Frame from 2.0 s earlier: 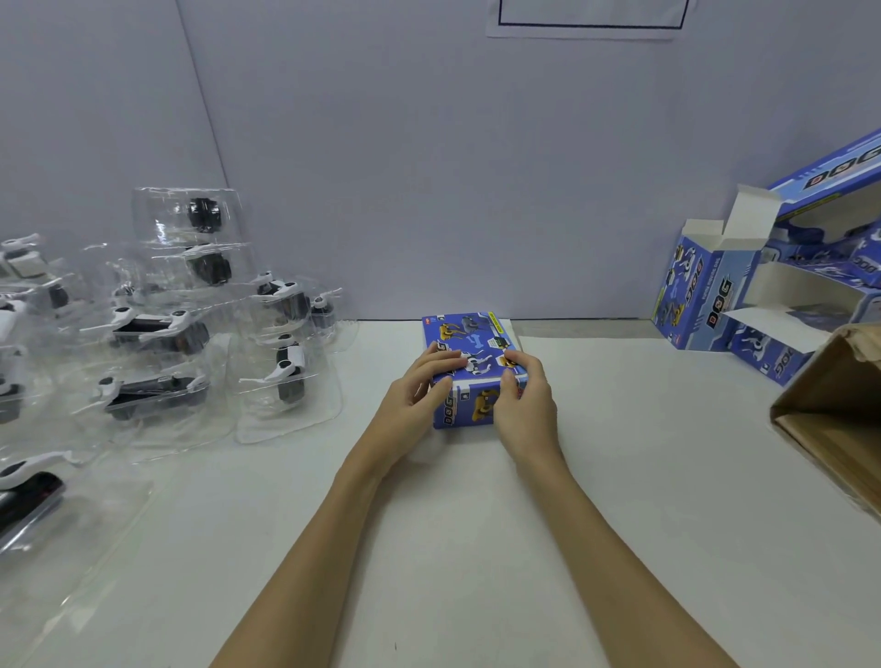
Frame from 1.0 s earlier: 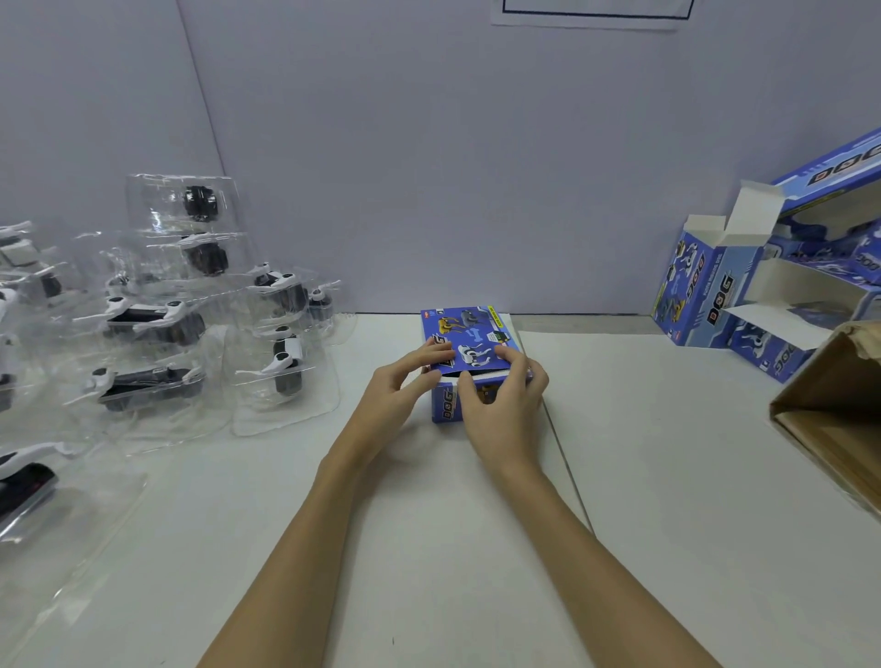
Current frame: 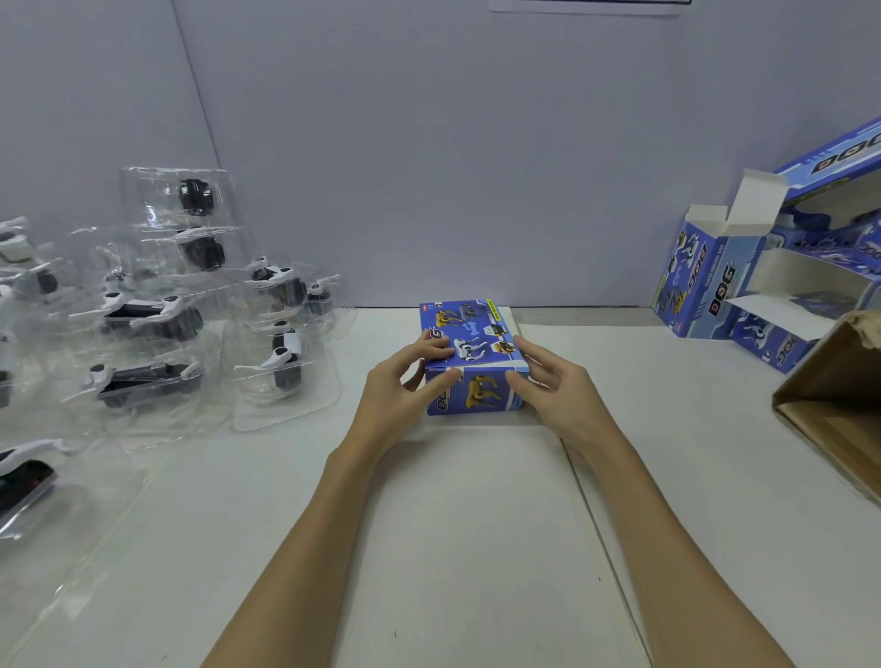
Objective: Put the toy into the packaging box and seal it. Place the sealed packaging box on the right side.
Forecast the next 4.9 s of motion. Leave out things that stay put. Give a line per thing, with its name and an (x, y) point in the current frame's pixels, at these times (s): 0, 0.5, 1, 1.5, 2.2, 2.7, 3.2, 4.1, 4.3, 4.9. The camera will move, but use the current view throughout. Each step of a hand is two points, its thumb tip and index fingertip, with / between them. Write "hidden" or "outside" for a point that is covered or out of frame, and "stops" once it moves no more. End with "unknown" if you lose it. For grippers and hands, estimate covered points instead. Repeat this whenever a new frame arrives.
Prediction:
blue DOG toy box: (471, 354) (472, 354) (470, 354) (468, 353) (450, 325) (455, 350) (444, 328) (455, 351) (634, 225) hidden
left hand: (449, 371)/(447, 353) (452, 370)/(447, 352) (451, 369)/(446, 353) (447, 370)/(445, 354) (410, 322)/(389, 324) (421, 325)/(405, 316) (400, 310)/(408, 316) (405, 320)/(401, 312) (370, 306)/(396, 319) (436, 359)/(444, 368)
right hand: (510, 370)/(515, 336) (512, 366)/(515, 350) (515, 356)/(509, 338) (513, 369)/(507, 339) (524, 351)/(508, 349) (508, 333)/(501, 327) (521, 324)/(518, 321) (516, 355)/(527, 349) (646, 277)/(652, 291) (647, 286)/(657, 271)

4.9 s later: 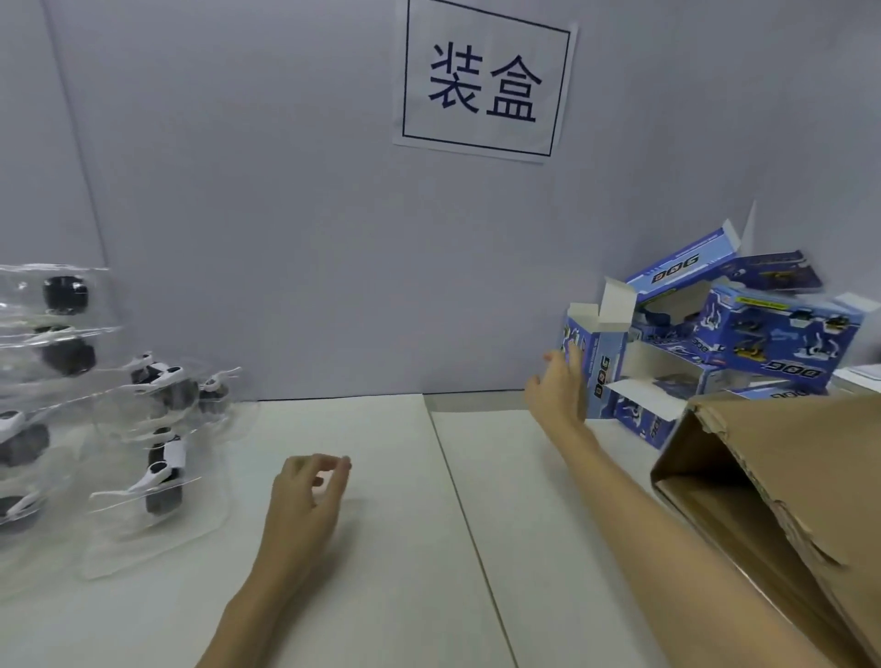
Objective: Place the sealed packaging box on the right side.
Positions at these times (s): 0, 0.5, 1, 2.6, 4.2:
blue DOG toy box: (597, 361) (537, 355) (386, 481) (384, 482) hidden
left hand: (342, 464)/(351, 472) (355, 464)/(356, 480) (342, 420)/(331, 382) (385, 428)/(335, 380) unknown
right hand: (540, 378)/(547, 364) (531, 360)/(531, 347) (442, 405)/(446, 389) (440, 406)/(451, 369) outside

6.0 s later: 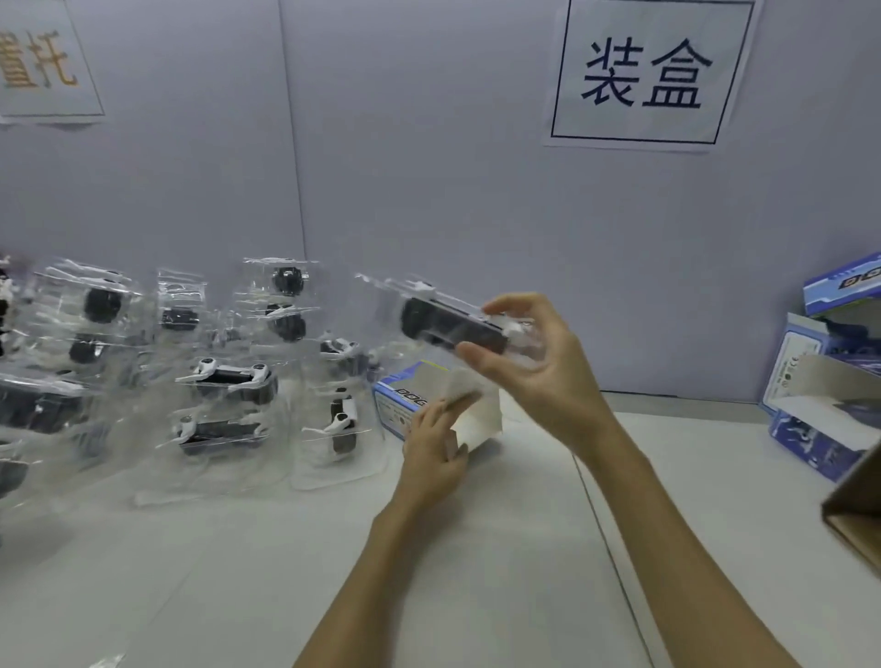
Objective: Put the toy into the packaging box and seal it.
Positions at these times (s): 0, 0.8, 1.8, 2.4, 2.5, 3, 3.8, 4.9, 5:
blue DOG toy box: (427, 399) (442, 398) (488, 417) (539, 424) (540, 431) (503, 459) (521, 433) (496, 434) (497, 435)
robot dog toy in clear tray: (453, 324) (535, 434) (517, 447) (537, 397) (539, 398) (505, 397) hidden hidden hidden
left hand: (460, 452)/(472, 401) (419, 465)/(467, 387) (524, 461)/(528, 418) (533, 433)/(486, 356) (529, 426)/(493, 356) (466, 382)/(482, 387) (491, 395)/(453, 369) (556, 485)/(522, 382) (556, 485)/(520, 380)
right hand: (457, 352)/(483, 313) (541, 461)/(563, 416) (546, 457)/(554, 429) (575, 410)/(596, 393) (583, 409)/(602, 390) (554, 405)/(533, 396) (555, 404)/(582, 401) (557, 419)/(567, 376) (556, 418)/(566, 376)

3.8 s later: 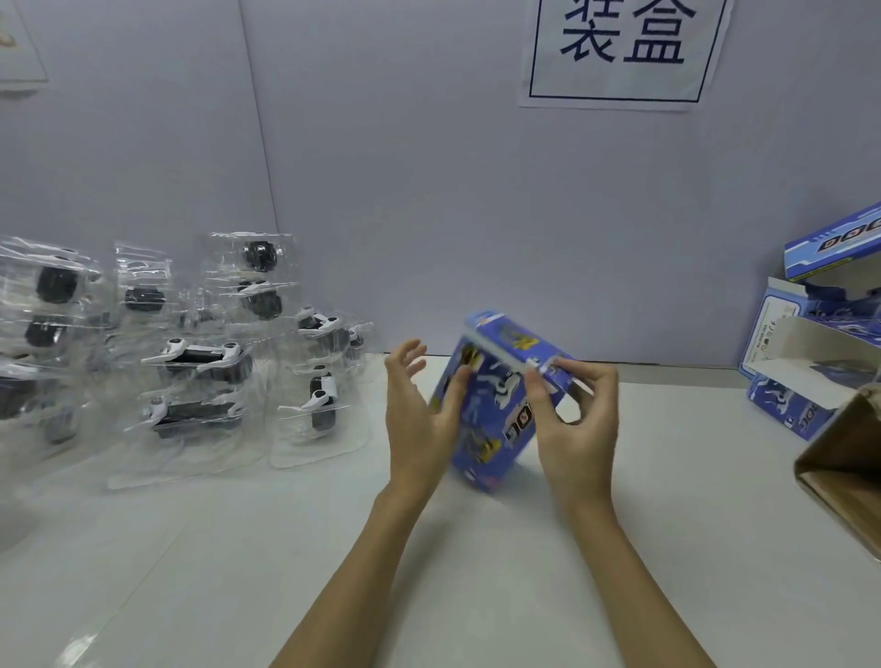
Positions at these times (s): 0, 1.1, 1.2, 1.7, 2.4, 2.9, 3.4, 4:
blue DOG toy box: (498, 402) (474, 405) (475, 405) (471, 406) (459, 395) (461, 388) (466, 395) (472, 401)
left hand: (467, 365)/(428, 340) (535, 453)/(499, 351) (535, 453)/(497, 349) (538, 454)/(501, 352) (527, 420)/(477, 339) (508, 413)/(471, 335) (516, 419)/(483, 340) (483, 416)/(425, 374)
right hand: (531, 372)/(559, 367) (534, 387)/(545, 343) (533, 386)/(544, 343) (533, 391)/(534, 345) (523, 395)/(523, 351) (490, 411)/(528, 352) (496, 405)/(522, 352) (562, 387)/(538, 365)

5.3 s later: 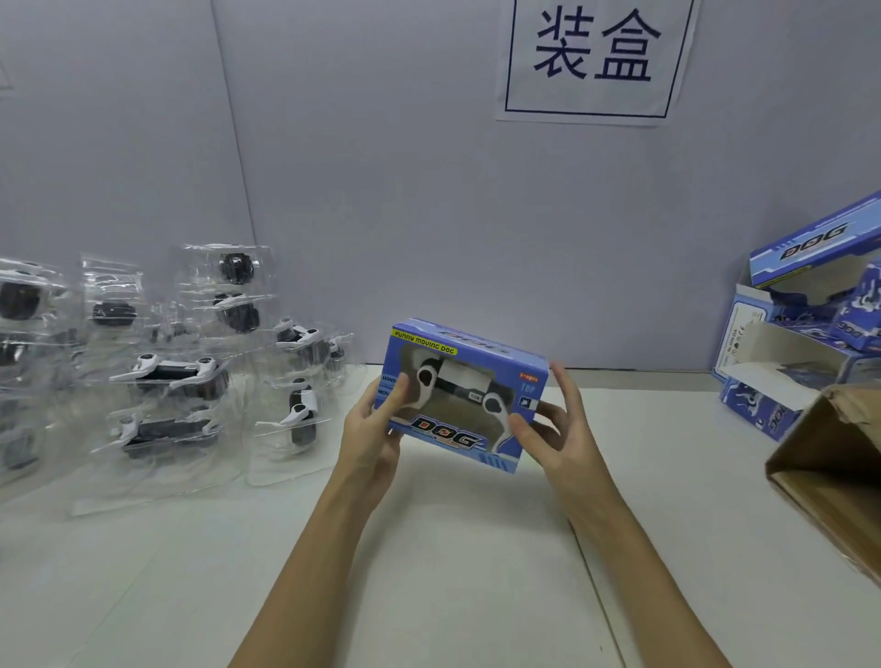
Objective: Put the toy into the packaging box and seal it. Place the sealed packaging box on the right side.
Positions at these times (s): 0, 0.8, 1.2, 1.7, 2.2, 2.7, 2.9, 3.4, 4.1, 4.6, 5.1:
blue DOG toy box: (461, 395) outside hidden hidden hidden hidden hidden hidden hidden hidden hidden
robot dog toy in clear tray: (460, 391) outside hidden hidden hidden hidden hidden hidden hidden hidden hidden
blue DOG toy box: (760, 409) (760, 409) (760, 409) (725, 411) (482, 414) (530, 422) (518, 446) (481, 376) (473, 417) (473, 442) (473, 438)
blue DOG toy box: (793, 361) (793, 361) (793, 361) (732, 354) (508, 342) (541, 311) (523, 339) (611, 377) (617, 383) stops
left hand: (409, 380)/(416, 374) (364, 378)/(403, 398) (421, 402)/(442, 430) (449, 415)/(461, 446) (463, 445)/(439, 402) (519, 471)/(515, 408) (520, 474)/(502, 425) (469, 434)/(454, 397) (458, 389)/(415, 335) (468, 392)/(443, 376) (470, 399)/(441, 365)
right hand: (514, 417)/(548, 363) (802, 384)/(809, 419) (669, 402)/(676, 399) (630, 399)/(641, 375) (520, 395)/(498, 368) (583, 359)/(551, 330) (556, 385)/(523, 357) (572, 378)/(558, 399) (488, 379)/(527, 328) (500, 368)/(498, 375) (515, 372)/(510, 368)

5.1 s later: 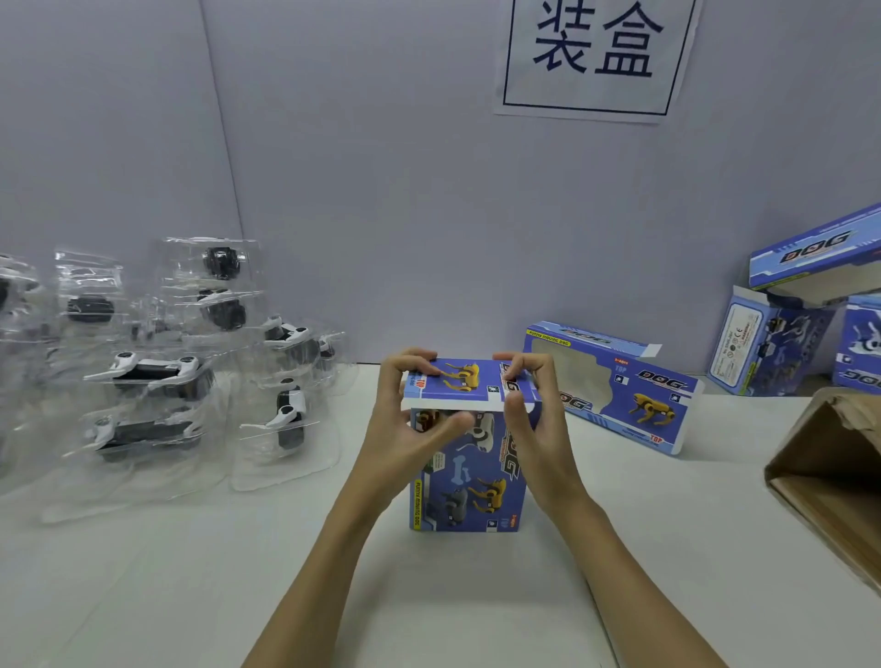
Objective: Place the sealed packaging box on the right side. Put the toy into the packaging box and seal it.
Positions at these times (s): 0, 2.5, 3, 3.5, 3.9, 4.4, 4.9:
blue DOG toy box: (469, 448) hidden (407, 390) (395, 368) (381, 358) (414, 376) (438, 379)
robot dog toy in clear tray: (216, 262) (227, 252) (452, 329) (507, 360) (538, 361) (477, 396) (495, 392)
right hand: (513, 377)/(507, 371) (207, 267)/(256, 244) (455, 365)/(495, 347) (537, 386)/(555, 373) (583, 382)/(599, 361) (501, 417)/(526, 384) (489, 419)/(526, 385)

